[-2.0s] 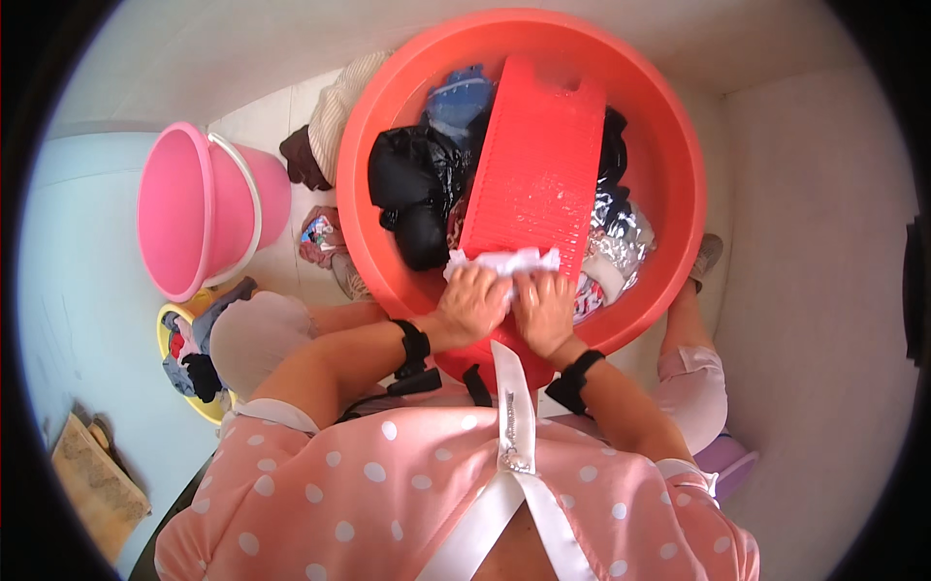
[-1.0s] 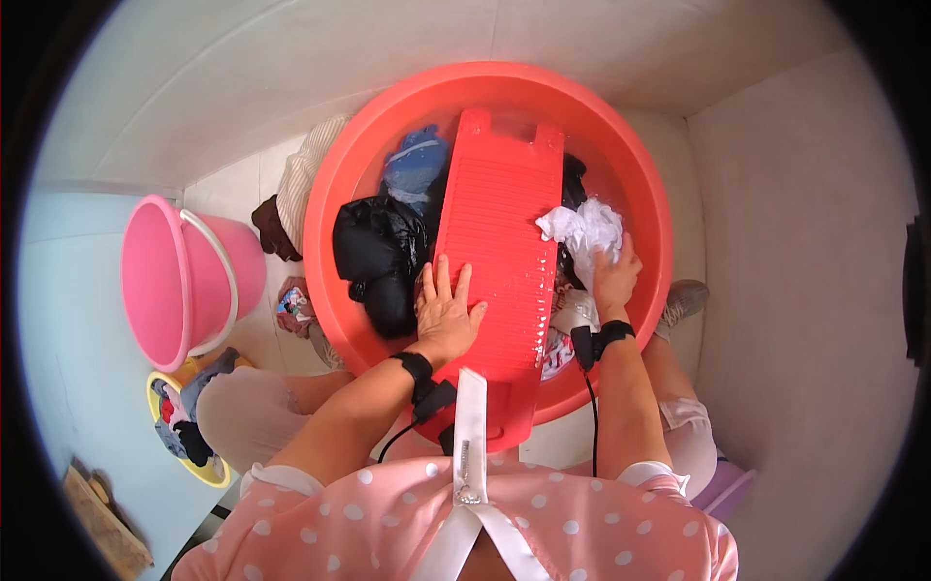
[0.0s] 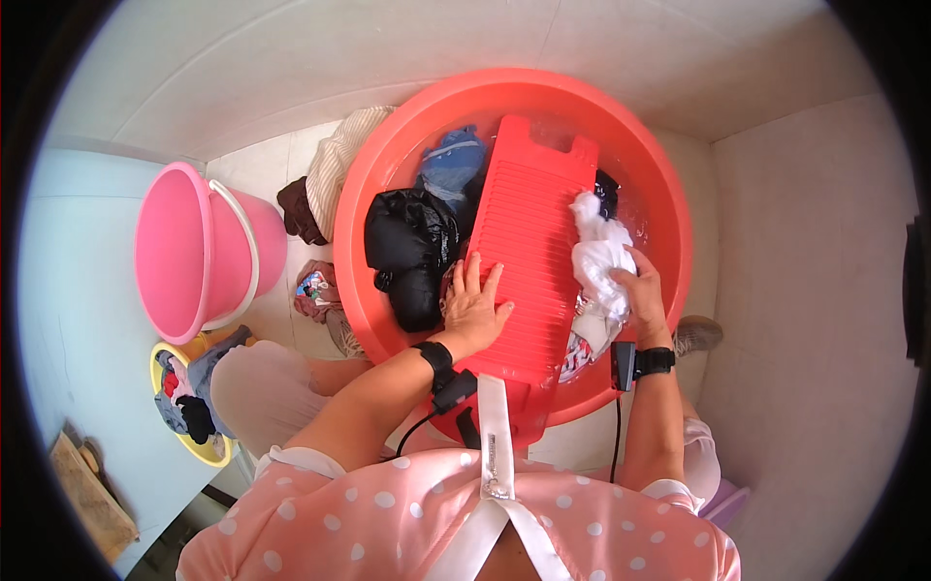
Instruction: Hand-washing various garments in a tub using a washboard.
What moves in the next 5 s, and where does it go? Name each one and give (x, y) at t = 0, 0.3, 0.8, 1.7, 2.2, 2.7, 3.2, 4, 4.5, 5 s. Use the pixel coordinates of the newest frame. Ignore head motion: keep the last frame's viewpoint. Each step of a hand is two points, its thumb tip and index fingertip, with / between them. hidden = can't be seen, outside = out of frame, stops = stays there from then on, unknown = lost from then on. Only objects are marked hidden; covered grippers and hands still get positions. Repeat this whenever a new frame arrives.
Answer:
white garment: (601, 257) (534, 272) (519, 289) (510, 303) (521, 301) (485, 317) (191, 190) (207, 246) stops
black garment: (410, 250) (410, 250) (410, 250) (410, 250) (410, 250) (410, 250) (410, 250) (400, 265) (325, 182) (412, 225)
left hand: (508, 302)/(494, 267) (490, 220)/(498, 217) (509, 323)/(516, 296) (506, 292)/(507, 275) (507, 321)/(501, 316) (472, 370)/(462, 312) (135, 269)/(152, 252) (179, 205)/(191, 196) (184, 198)/(197, 187) (195, 202)/(210, 191)
right hand: (609, 277)/(613, 250) (558, 318)/(549, 279) (523, 326)/(520, 306) (521, 313)/(527, 290) (516, 323)/(519, 314) (448, 331)/(452, 310) (402, 295)/(407, 251) (408, 245)/(403, 226) (346, 116)/(327, 95) (408, 266)/(423, 221)

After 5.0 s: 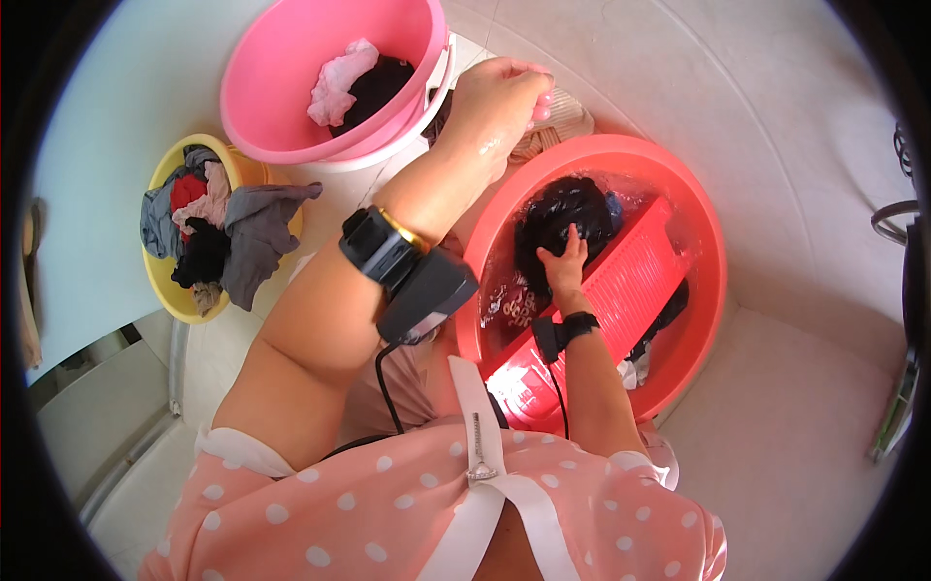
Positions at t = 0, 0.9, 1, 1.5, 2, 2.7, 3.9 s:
black garment: (561, 225) (537, 240) (558, 251) (617, 331) (606, 333) stops
left hand: (548, 81)/(549, 83) (563, 149)/(557, 144) (559, 179)/(549, 172) (585, 271)/(566, 258) (605, 278)/(579, 260) (577, 359)/(593, 349) (614, 316)/(626, 301)
right hand: (537, 254)/(570, 229) (562, 256)/(559, 237) (593, 259)/(593, 241) (657, 386)/(662, 373) (622, 369)/(636, 366) (589, 362)/(598, 355) (620, 321)/(633, 308)

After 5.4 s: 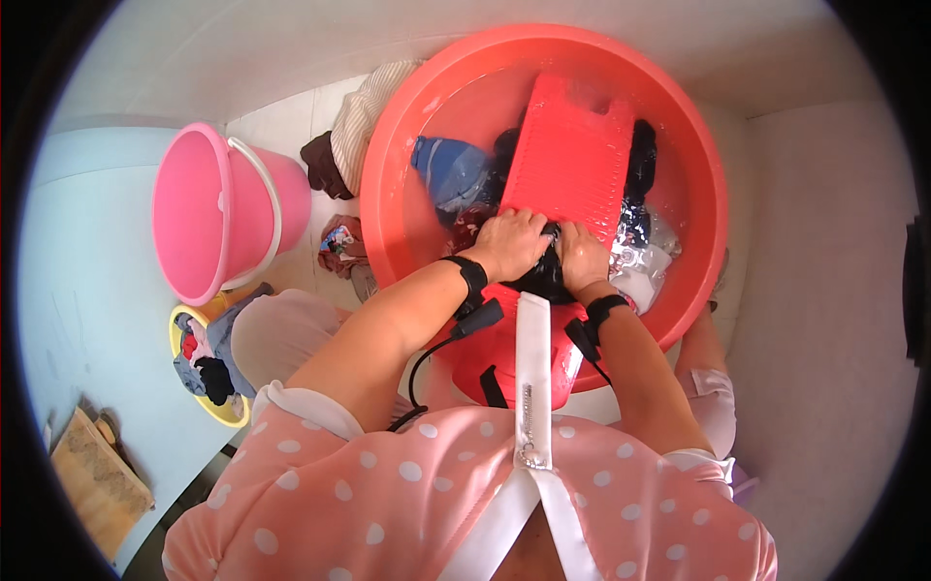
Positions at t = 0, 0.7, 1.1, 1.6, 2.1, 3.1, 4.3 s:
black garment: (543, 264) (648, 198) (627, 188) (645, 208) (588, 229) (562, 266) (541, 284)
left hand: (543, 248)/(537, 228) (458, 197)/(458, 179) (485, 215)/(486, 194) (497, 226)/(497, 207) (498, 221)/(496, 207) (547, 271)/(553, 236) (531, 304)/(532, 284)
right hand: (554, 243)/(561, 237) (673, 235)/(697, 226) (626, 239)/(646, 207) (655, 250)/(660, 232) (617, 271)/(612, 237) (548, 304)/(562, 276) (538, 311)/(548, 282)

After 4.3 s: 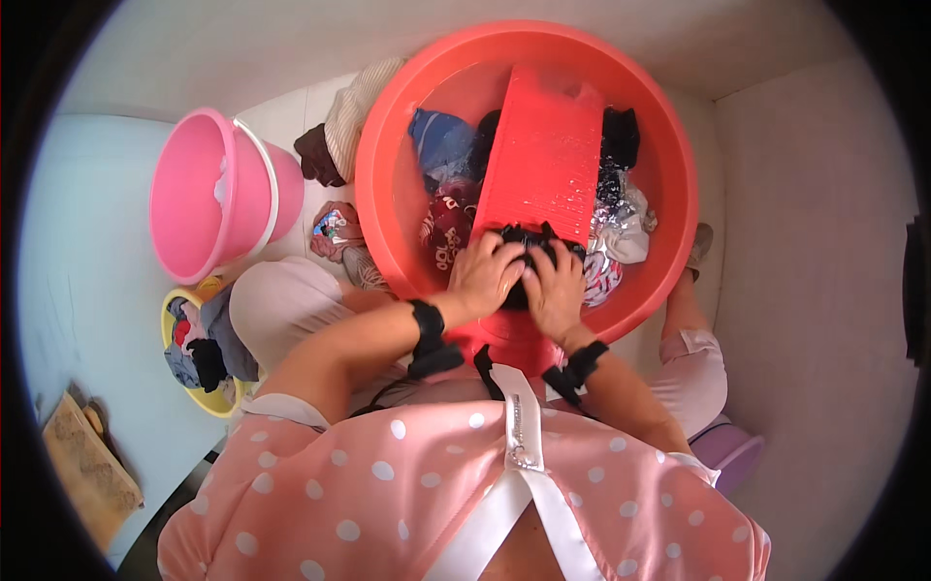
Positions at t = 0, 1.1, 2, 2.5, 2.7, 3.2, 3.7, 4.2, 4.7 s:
black garment: (525, 261) (504, 256) (225, 181) stops
blue garment: (442, 145) (442, 145) (442, 145) (442, 145) (433, 140) (436, 183) (422, 188) (434, 176) (419, 181)
left hand: (518, 270)/(518, 252) (499, 273)/(493, 229) (192, 171)/(212, 156) (236, 138)/(254, 131) (238, 138)/(257, 129) (247, 129)/(264, 126) (255, 124)/(274, 123) (259, 125)/(279, 120) (264, 116)/(279, 117)
right hand: (525, 276)/(532, 250) (474, 222)/(485, 204) (496, 274)/(498, 255) (429, 213)/(427, 179) (432, 169)/(449, 122) (442, 180)/(451, 160) (436, 182)/(445, 176) (444, 171)/(447, 173) (439, 156)/(438, 162)

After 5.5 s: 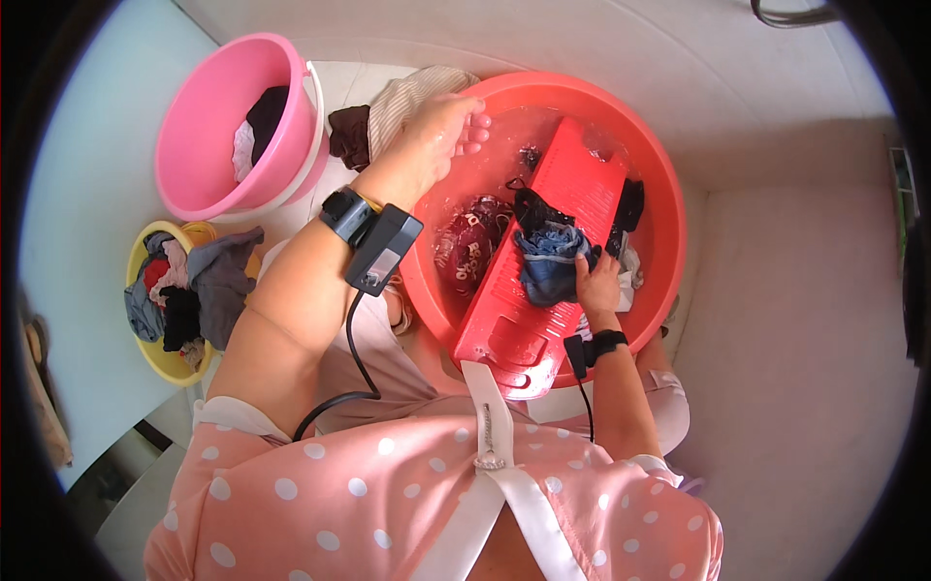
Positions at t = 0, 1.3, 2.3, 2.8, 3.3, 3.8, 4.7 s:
blue garment: (553, 259) (550, 258) (531, 285) (521, 297) (519, 248) (213, 82) (247, 155)
left hand: (481, 108)/(484, 114) (564, 245)/(572, 223) (543, 270)/(532, 265) (539, 276)/(536, 266) (524, 249)/(515, 216) (185, 102)/(185, 100) (338, 53)/(341, 53)
right hand: (582, 260)/(601, 255) (571, 248)/(576, 237) (550, 292)/(555, 276) (545, 282)/(550, 280) (553, 221)/(559, 202) (498, 222)/(505, 207) (455, 207)/(452, 203)

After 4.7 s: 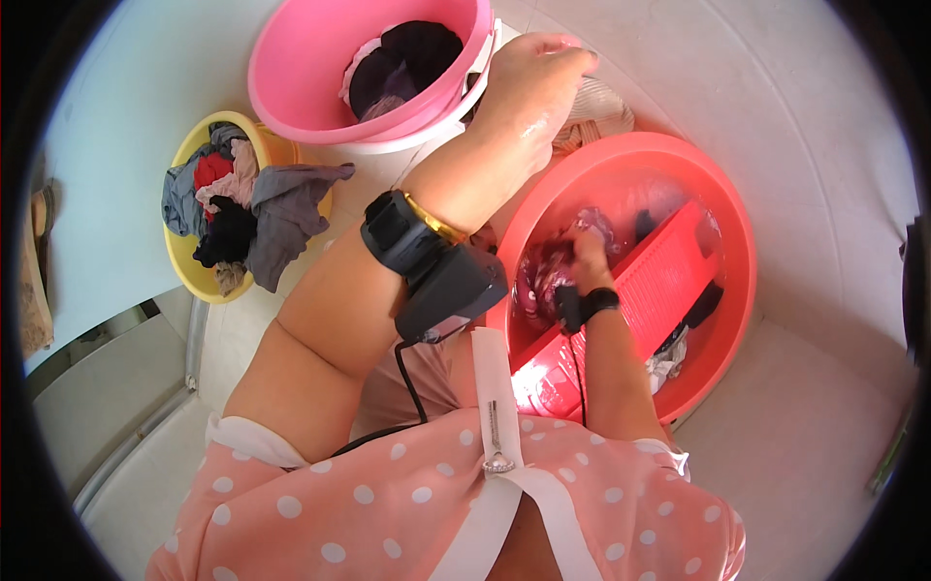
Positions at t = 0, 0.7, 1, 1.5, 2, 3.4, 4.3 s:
maroon patterned garment: (560, 264) (580, 237) (578, 236) (572, 242) (673, 330) (652, 310) (605, 350)
left hand: (590, 59)/(577, 52) (620, 86)/(616, 82) (618, 96)/(614, 91) (608, 154)/(602, 150) (663, 268)/(663, 288) (633, 315)/(652, 303) (588, 357)/(593, 347)
right hand: (563, 236)/(562, 230) (609, 246)/(620, 236) (546, 239)/(590, 213) (591, 256)/(588, 238) (695, 363)/(714, 330) (644, 331)/(660, 314) (606, 365)/(613, 357)

